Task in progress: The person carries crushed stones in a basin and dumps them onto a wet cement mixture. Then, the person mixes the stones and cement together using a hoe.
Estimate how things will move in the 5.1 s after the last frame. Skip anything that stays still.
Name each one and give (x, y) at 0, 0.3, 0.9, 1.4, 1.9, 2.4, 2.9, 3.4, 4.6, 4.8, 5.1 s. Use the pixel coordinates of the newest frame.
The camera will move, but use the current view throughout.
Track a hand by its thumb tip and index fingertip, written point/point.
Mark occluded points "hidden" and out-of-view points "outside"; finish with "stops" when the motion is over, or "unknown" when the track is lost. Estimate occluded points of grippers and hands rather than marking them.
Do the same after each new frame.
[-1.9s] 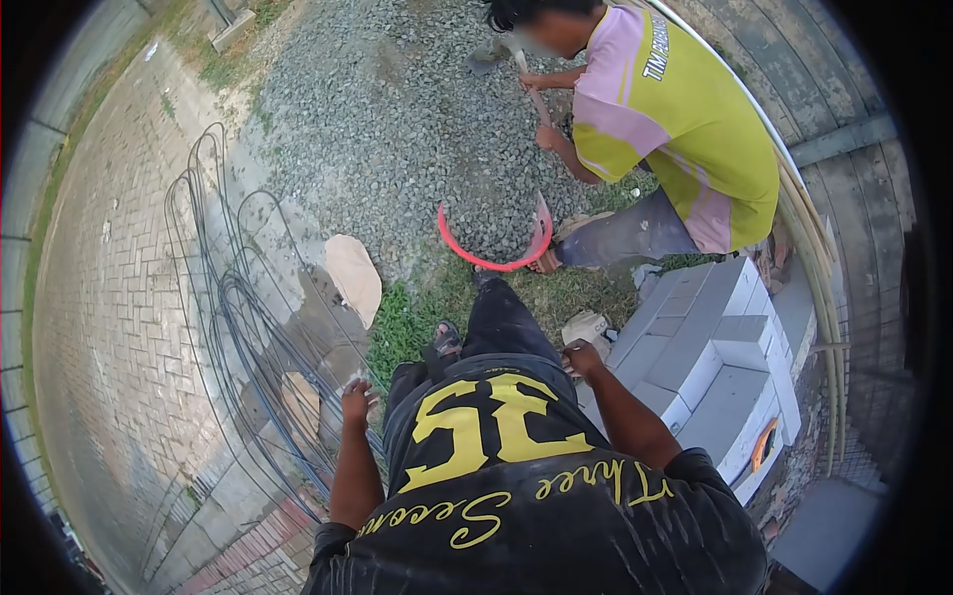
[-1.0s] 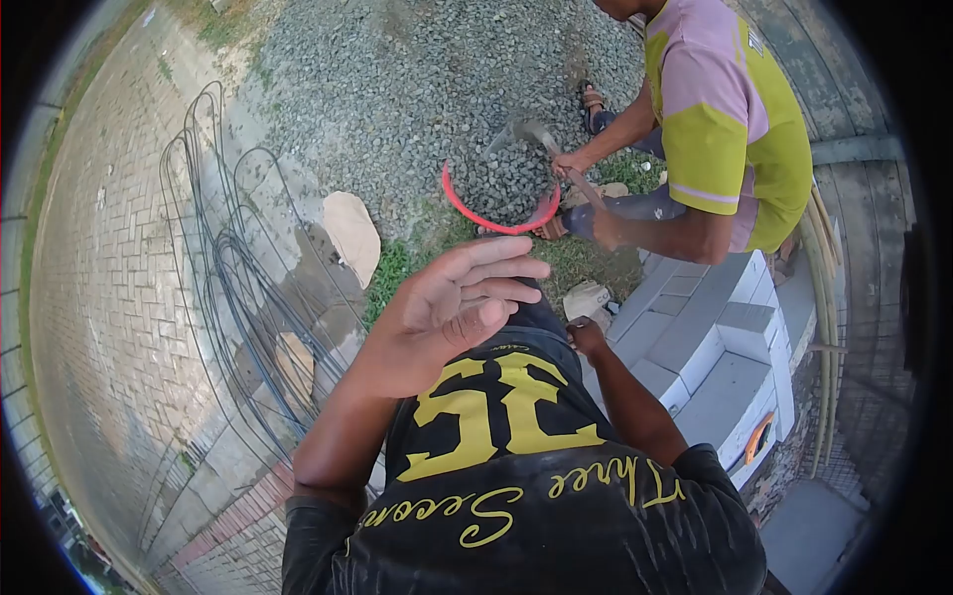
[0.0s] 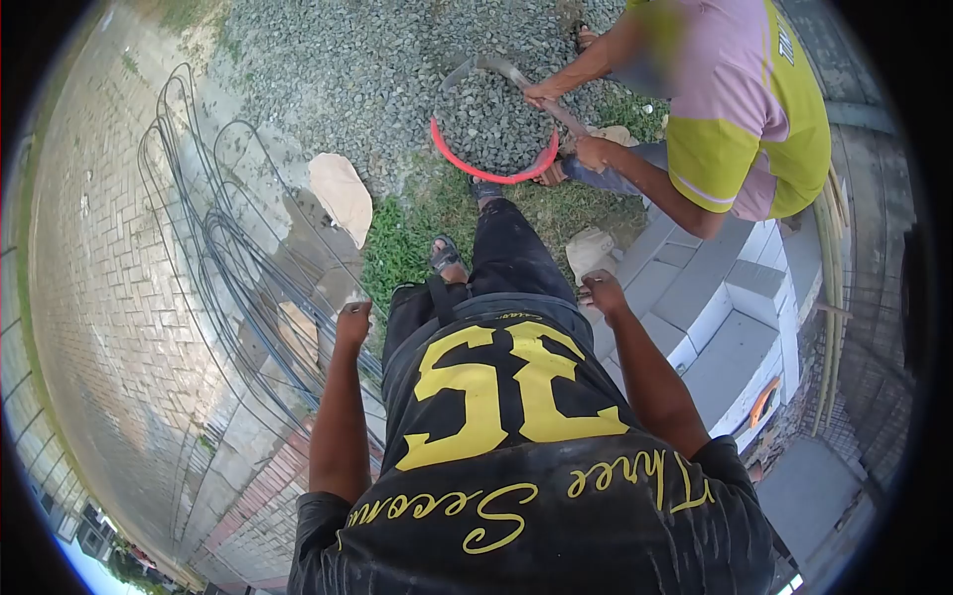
red plastic basin: (494, 138) (494, 138) (494, 138) (494, 138) (493, 142) (497, 130) (574, 119) (757, 247) (539, 591) (572, 594) (616, 593)
left hand: (370, 299)/(368, 306) (364, 347)/(368, 354) (382, 245)/(383, 250) (425, 148)/(427, 157) (438, 109)/(441, 123) (450, 117)/(451, 124) (516, 74)/(510, 78) (707, 58)/(694, 58) (580, 583)/(581, 571) (609, 585)/(610, 573) (652, 583)/(650, 574)
right hand: (585, 279)/(584, 280) (580, 285)/(579, 287) (587, 232)/(588, 234) (554, 140)/(554, 148) (554, 123)/(547, 134) (539, 136)/(537, 148) (610, 184)/(603, 201) (761, 394)/(698, 387) outside outside outside

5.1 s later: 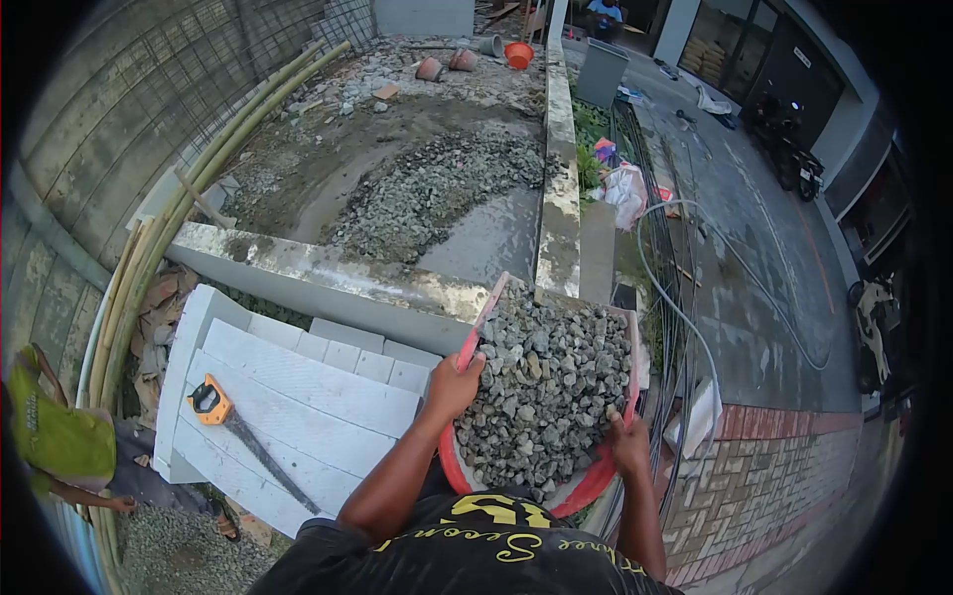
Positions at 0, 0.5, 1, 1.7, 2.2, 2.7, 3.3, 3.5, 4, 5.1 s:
red plastic basin: (542, 397) (484, 252) (465, 247) (440, 214) (397, 189) (418, 214) (468, 230) (485, 244) (500, 233) (503, 244)
left hand: (483, 356)/(473, 369) (422, 230)/(422, 248) (398, 241)/(404, 253) (369, 219)/(377, 228) (330, 200)/(337, 204) (347, 221)/(359, 229) (403, 225)/(409, 233) (417, 237)/(421, 241) (434, 221)/(438, 227) (422, 238)/(429, 240)
right hand: (617, 416)/(618, 427) (539, 235)/(540, 243) (506, 218)/(513, 227) (475, 172)/(484, 180) (427, 143)/(432, 148) (453, 179)/(459, 182) (513, 197)/(518, 204) (530, 212)/(533, 218) (549, 207)/(552, 209) (553, 221)/(558, 220)

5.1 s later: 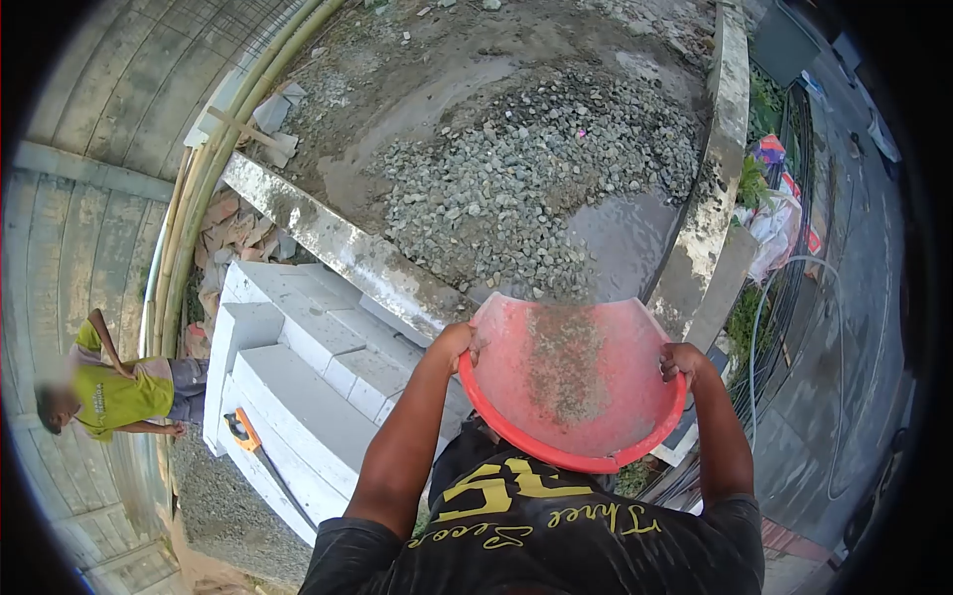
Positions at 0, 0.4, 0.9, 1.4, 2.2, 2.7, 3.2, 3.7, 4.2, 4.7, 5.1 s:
red plastic basin: (572, 381) (492, 376) (315, 558) outside (322, 554) (315, 514) (318, 498) stops
left hand: (472, 326)/(480, 332) (356, 388)/(345, 363) outside outside (326, 586)/(327, 580) (317, 540)/(317, 536) (320, 524)/(319, 522) (316, 521)/(314, 519) (317, 517)/(317, 516) stops
right hand: (662, 348)/(668, 354) (624, 312)/(626, 337) (295, 534)/(314, 539) (336, 593)/(321, 579) (305, 532)/(301, 524) (313, 497)/(312, 495) (319, 476)/(317, 473) stops

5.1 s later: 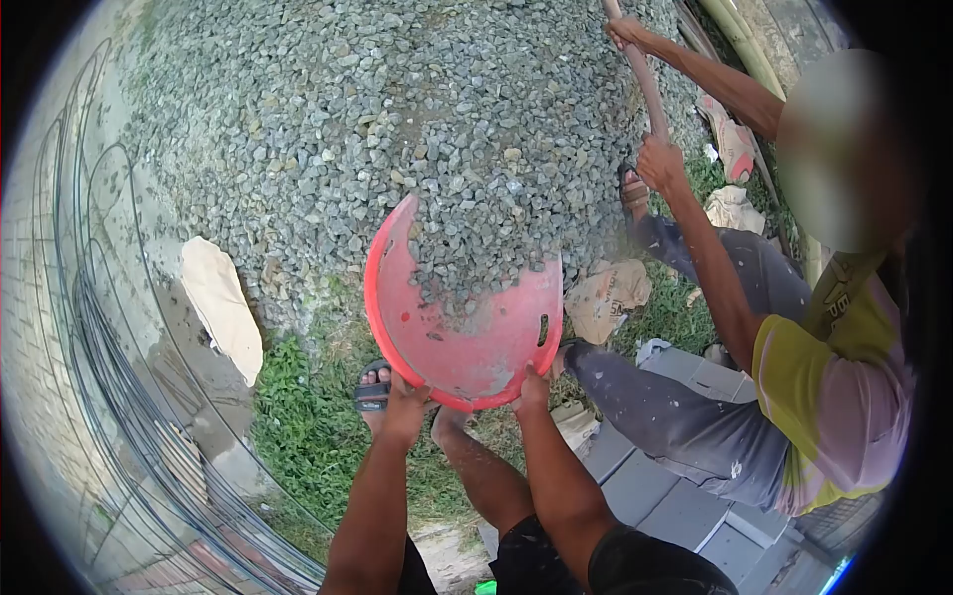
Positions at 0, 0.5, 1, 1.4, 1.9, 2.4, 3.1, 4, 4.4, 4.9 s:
left hand: (430, 383)/(413, 360) (429, 381)/(411, 357) (425, 379)/(410, 358) (419, 397)/(404, 375) (298, 566)/(284, 540) unknown
right hand: (525, 362)/(530, 353) (524, 364)/(530, 354) (520, 367)/(526, 358) (516, 371)/(528, 364) (594, 532)/(597, 529) outside outside outside stops

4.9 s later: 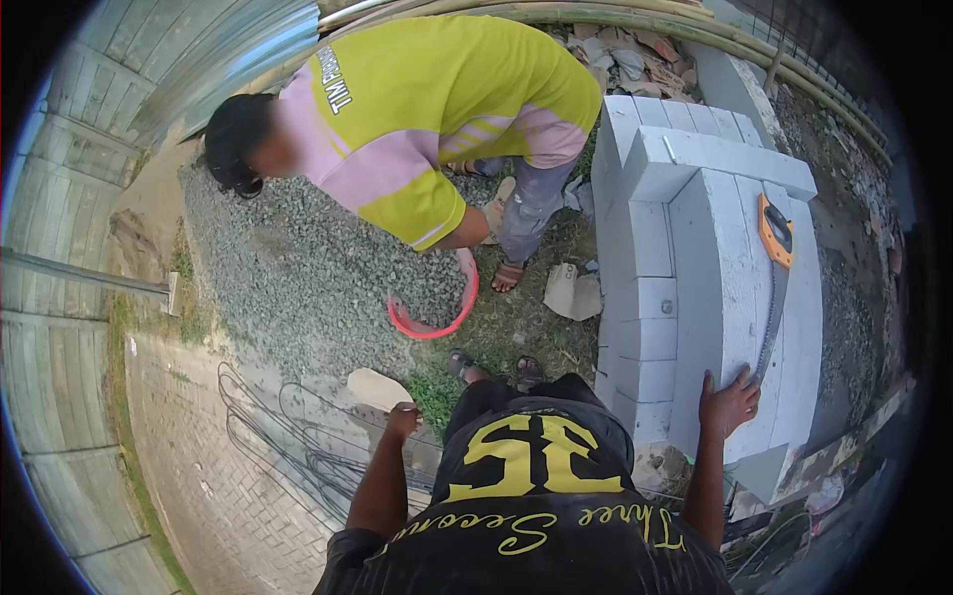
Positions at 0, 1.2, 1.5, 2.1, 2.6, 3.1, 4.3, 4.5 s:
left hand: (418, 410)/(416, 406) (422, 426)/(421, 426) (423, 434)/(423, 435) (408, 432)/(408, 430) (418, 448)/(418, 446) (412, 439)/(412, 439) (385, 323)/(389, 327) (394, 306)/(399, 312)
right hand: (715, 378)/(752, 367) (709, 373)/(748, 365) (710, 373)/(748, 365) (710, 373)/(747, 367) (708, 373)/(746, 366) (709, 372)/(747, 366) (452, 278)/(459, 280) (471, 264)/(476, 272)

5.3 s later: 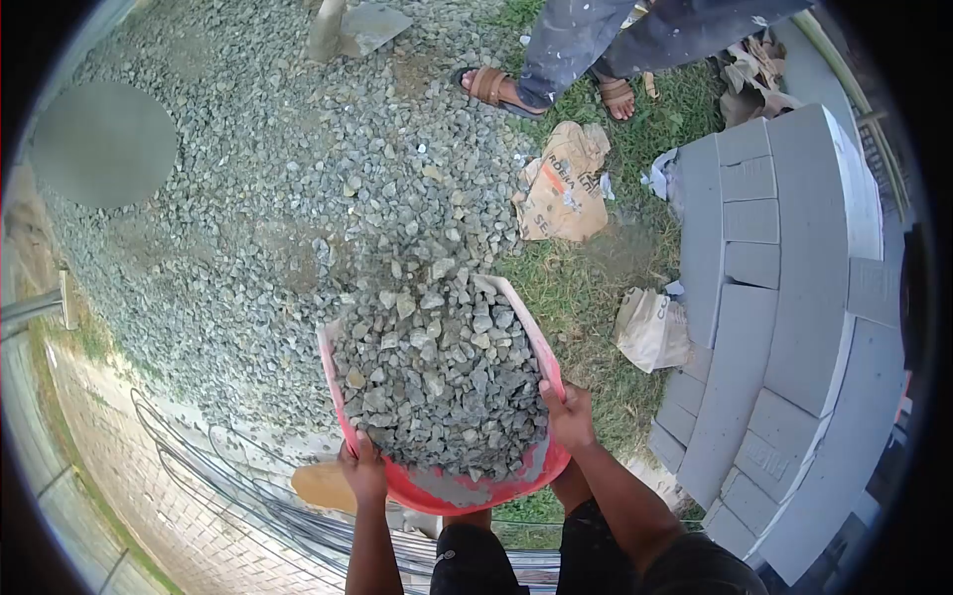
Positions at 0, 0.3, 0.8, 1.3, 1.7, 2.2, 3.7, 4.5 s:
red plastic basin: (442, 391) (574, 576) hidden hidden hidden hidden (838, 517) (846, 509)
left hand: (358, 433)/(367, 447) outside unknown
right hand: (544, 386)/(545, 404) (707, 577)/(682, 588) unknown

